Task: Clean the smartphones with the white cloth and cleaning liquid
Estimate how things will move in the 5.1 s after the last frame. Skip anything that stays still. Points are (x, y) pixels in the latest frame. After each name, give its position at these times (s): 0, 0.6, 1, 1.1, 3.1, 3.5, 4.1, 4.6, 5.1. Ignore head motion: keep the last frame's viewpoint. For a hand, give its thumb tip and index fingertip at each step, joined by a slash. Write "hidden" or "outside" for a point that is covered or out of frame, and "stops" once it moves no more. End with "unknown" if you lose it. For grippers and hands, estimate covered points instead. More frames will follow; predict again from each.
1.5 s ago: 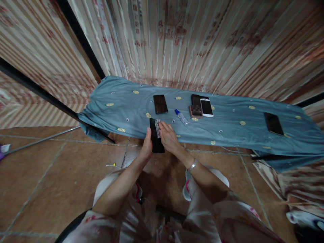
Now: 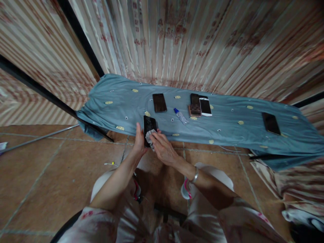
smartphone with blue-purple back: (150, 130) (155, 130) (160, 137) hidden (156, 122) (156, 124) (152, 122) (157, 126) (164, 133)
white cloth: (150, 138) (152, 132) (156, 124) (157, 123) (162, 137) (162, 143) (159, 146) (155, 142) (159, 131)
left hand: (137, 124)/(157, 125) (147, 125)/(159, 126) (159, 128)/(161, 124) unknown
right hand: (154, 145)/(148, 136) (156, 141)/(148, 133) (161, 130)/(154, 123) (162, 128)/(156, 122) (160, 133)/(160, 137) (158, 136)/(160, 138) (157, 143)/(161, 148) (157, 146)/(149, 133) (161, 135)/(154, 123)

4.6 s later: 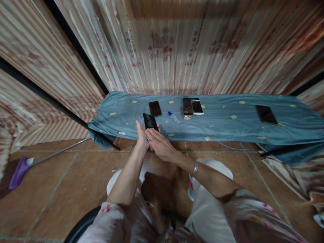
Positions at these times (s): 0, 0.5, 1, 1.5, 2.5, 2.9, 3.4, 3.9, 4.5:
smartphone with blue-purple back: (151, 127) (156, 132) (158, 134) (158, 132) (162, 126) (160, 125) (160, 126) (164, 132) (161, 132)
white cloth: (149, 139) (152, 130) (158, 122) (162, 126) (166, 124) (164, 124) (160, 123) (165, 118) (159, 122)
left hand: (137, 120)/(154, 120) (146, 122)/(161, 121) (154, 125)/(162, 123) (154, 124)/(161, 125) (169, 137)/(155, 120) (168, 137)/(155, 121) (163, 129)/(163, 127) (166, 134)/(167, 132) (161, 130)/(163, 131)
right hand: (150, 142)/(143, 132) (153, 133)/(147, 124) (159, 125)/(156, 118) (160, 123)/(157, 124) (165, 121)/(168, 123) (164, 121)/(164, 123) (162, 127)/(157, 117) (164, 122)/(162, 112) (162, 127)/(156, 115)

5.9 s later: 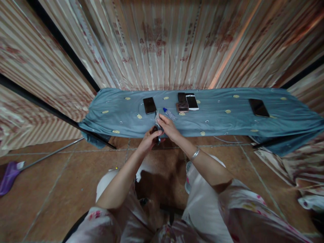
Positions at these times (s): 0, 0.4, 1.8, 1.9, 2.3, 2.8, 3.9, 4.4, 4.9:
smartphone with blue-purple back: (158, 128) (152, 124) hidden hidden (143, 126) (154, 125) (153, 123) (159, 120) (165, 117)
white cloth: (158, 119) (154, 124) (145, 130) (144, 131) (152, 131) (157, 129) (155, 129) (157, 132) (167, 128)
right hand: (156, 119)/(154, 114) (153, 123)/(150, 120) (147, 138)/(141, 131) (148, 138)/(142, 131) (153, 134)/(149, 135) (157, 128)/(156, 133) (155, 133)/(151, 127) (155, 139)/(154, 128) (165, 131)/(163, 128)

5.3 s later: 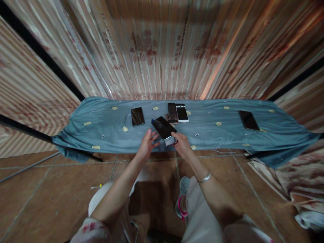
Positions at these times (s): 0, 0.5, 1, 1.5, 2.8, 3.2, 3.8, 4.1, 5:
smartphone with blue-purple back: (164, 128) (183, 119) (183, 116) stops
white cloth: (170, 140) (186, 129) (186, 126) (186, 127) (144, 141) (141, 143) (140, 139) (133, 137) (132, 137)
clear spray bottle with blue cap: (154, 123) (154, 123) (154, 123) (154, 123) (154, 123) (154, 123) (158, 126) (152, 129) (150, 135)
left hand: (150, 128)/(153, 128) (153, 133)/(154, 132) (151, 137)/(151, 134) (146, 140)/(148, 137) (138, 141)/(142, 142) (140, 143)/(140, 142) (137, 141)/(136, 142) (133, 139)/(134, 139) (132, 141)/(131, 136)
right hand: (171, 132)/(172, 136) (187, 123)/(189, 124) (188, 121)/(189, 122) (188, 121)/(189, 123) (147, 137)/(142, 138) (142, 137)/(140, 140) (155, 129)/(155, 124) (151, 126)/(149, 127) (148, 130)/(147, 132)

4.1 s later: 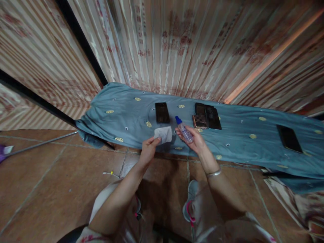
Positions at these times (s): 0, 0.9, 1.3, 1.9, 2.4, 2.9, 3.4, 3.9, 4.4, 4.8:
white cloth: (163, 135) (161, 136) (159, 135) (161, 136) (165, 147) (169, 154) (169, 146) (162, 144) stops
clear spray bottle with blue cap: (184, 130) (182, 136) (170, 147) (176, 143) (182, 144) (179, 148) (182, 145) (175, 153) (177, 155) (173, 151)
left hand: (163, 138)/(163, 138) (162, 139)/(160, 134) (161, 136)/(161, 134) (160, 137)/(162, 136) (164, 139)/(164, 143) (169, 148)/(169, 147) (163, 142)/(166, 140) (161, 139)/(162, 140) (161, 143)/(163, 140) (159, 141)/(161, 140)
right hand: (184, 127)/(180, 127) (182, 131)/(177, 132) (167, 144)/(166, 143) (172, 140)/(171, 128) (178, 137)/(175, 134) (172, 149)/(169, 139) (174, 140)/(174, 136) (170, 150)/(168, 134) (169, 148)/(166, 135) (167, 150)/(163, 139)

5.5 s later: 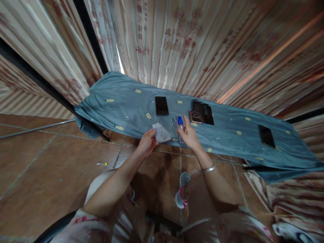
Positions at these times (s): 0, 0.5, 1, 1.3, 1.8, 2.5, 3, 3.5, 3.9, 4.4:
white cloth: (161, 133) (164, 133) (163, 128) (166, 126) (175, 127) (187, 132) (186, 129) (189, 123) stops
clear spray bottle with blue cap: (181, 128) (182, 119) stops
black smartphone: (161, 106) (161, 106) (161, 106) (161, 106) (161, 106) (161, 103) (160, 113) (170, 133) stops
left hand: (156, 130)/(159, 128) (161, 129)/(162, 128) (156, 123)/(162, 122) (159, 124)/(161, 122) (164, 119)/(164, 118) (167, 113)/(159, 99) (166, 119)/(154, 110) (169, 148)/(167, 124) (168, 149)/(166, 125) (175, 155)/(164, 125)
right hand: (178, 128)/(183, 115) (180, 121)/(185, 112) (168, 118)/(159, 122) (169, 119)/(166, 119) (176, 123)/(174, 120) (190, 124)/(184, 123) (184, 123)/(183, 121) (186, 118)/(187, 116) (182, 121)/(182, 117) (181, 123)/(182, 119)

